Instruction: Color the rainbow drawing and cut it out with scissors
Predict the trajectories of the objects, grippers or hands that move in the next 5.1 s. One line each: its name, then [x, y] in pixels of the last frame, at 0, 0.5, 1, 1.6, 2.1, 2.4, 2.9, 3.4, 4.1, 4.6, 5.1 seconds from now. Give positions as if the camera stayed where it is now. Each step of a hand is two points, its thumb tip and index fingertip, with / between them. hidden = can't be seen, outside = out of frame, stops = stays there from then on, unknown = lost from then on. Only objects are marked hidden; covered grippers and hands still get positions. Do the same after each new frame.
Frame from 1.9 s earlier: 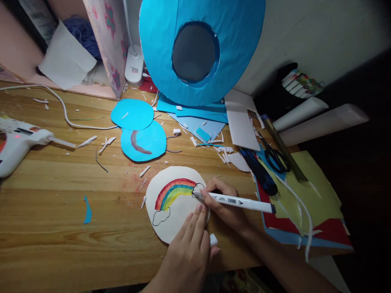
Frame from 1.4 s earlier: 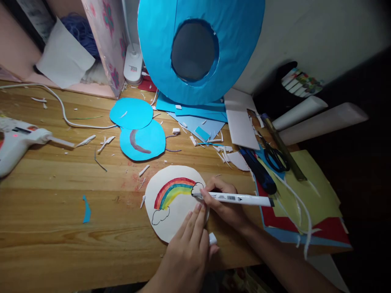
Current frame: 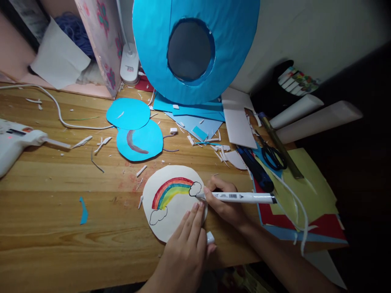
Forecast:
white marker pen: [236, 198] [238, 196] [239, 192] [240, 193] [241, 192] [246, 187] [234, 192] [236, 192] [237, 193] [237, 195] [247, 193]
left hand: [212, 242]/[206, 228] [212, 240]/[207, 224] [212, 240]/[208, 224] [212, 239]/[208, 224] [211, 240]/[208, 225] [208, 240]/[205, 225] [206, 236]/[205, 230] [207, 233]/[205, 223] [207, 234]/[207, 217] [207, 234]/[206, 215] [209, 234]/[208, 219]
right hand: [203, 189]/[214, 198] [205, 186]/[215, 197] [207, 183]/[217, 193] [207, 185]/[217, 195] [210, 181]/[219, 192] [216, 174]/[223, 186] [202, 184]/[209, 190] [204, 182]/[213, 193] [206, 185]/[214, 196] [204, 188]/[213, 198] [213, 179]/[219, 192]

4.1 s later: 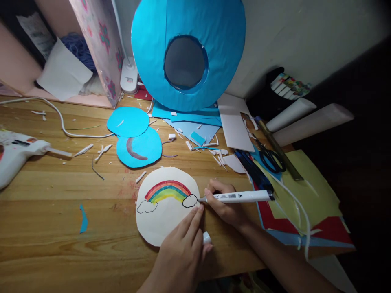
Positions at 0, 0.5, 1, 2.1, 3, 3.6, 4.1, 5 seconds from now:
white marker pen: [236, 197] [236, 200] [246, 197] [209, 205] [210, 201] [209, 203] [209, 205] [206, 210]
white paper circle with rainbow drawing: [169, 207] [169, 206] [169, 207] [177, 206] stops
white marker cap: [206, 238] [206, 238] [208, 238] [174, 256] stops
left hand: [207, 240]/[207, 222] [207, 240]/[206, 221] [209, 240]/[209, 224] [175, 265]/[176, 245] [176, 261]/[178, 240] stops
right hand: [205, 190]/[213, 201] [203, 193]/[212, 203] [212, 184]/[218, 196] [177, 194]/[188, 207] [181, 192]/[190, 206] [179, 195]/[190, 207] [179, 198]/[190, 209] [175, 203]/[187, 215]

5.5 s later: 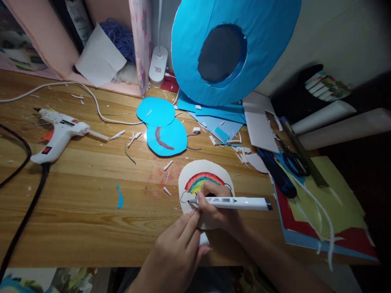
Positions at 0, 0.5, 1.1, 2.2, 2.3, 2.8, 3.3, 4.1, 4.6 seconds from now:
right hand: [197, 193]/[208, 204] [197, 194]/[209, 205] [200, 193]/[211, 205] [200, 187]/[206, 201] [200, 187]/[206, 201] [198, 188]/[205, 201] [193, 190]/[200, 202] [189, 194]/[196, 203] [190, 194]/[198, 204]

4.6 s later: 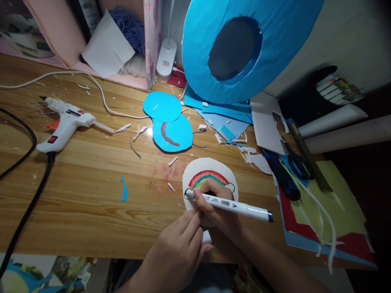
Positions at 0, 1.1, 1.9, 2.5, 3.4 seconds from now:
white marker pen: [229, 206] [230, 205] [235, 204] [241, 194] [242, 192]
right hand: [195, 191]/[202, 202] [196, 194]/[205, 205] [201, 191]/[211, 203] [208, 182]/[216, 194] [210, 180]/[219, 194]

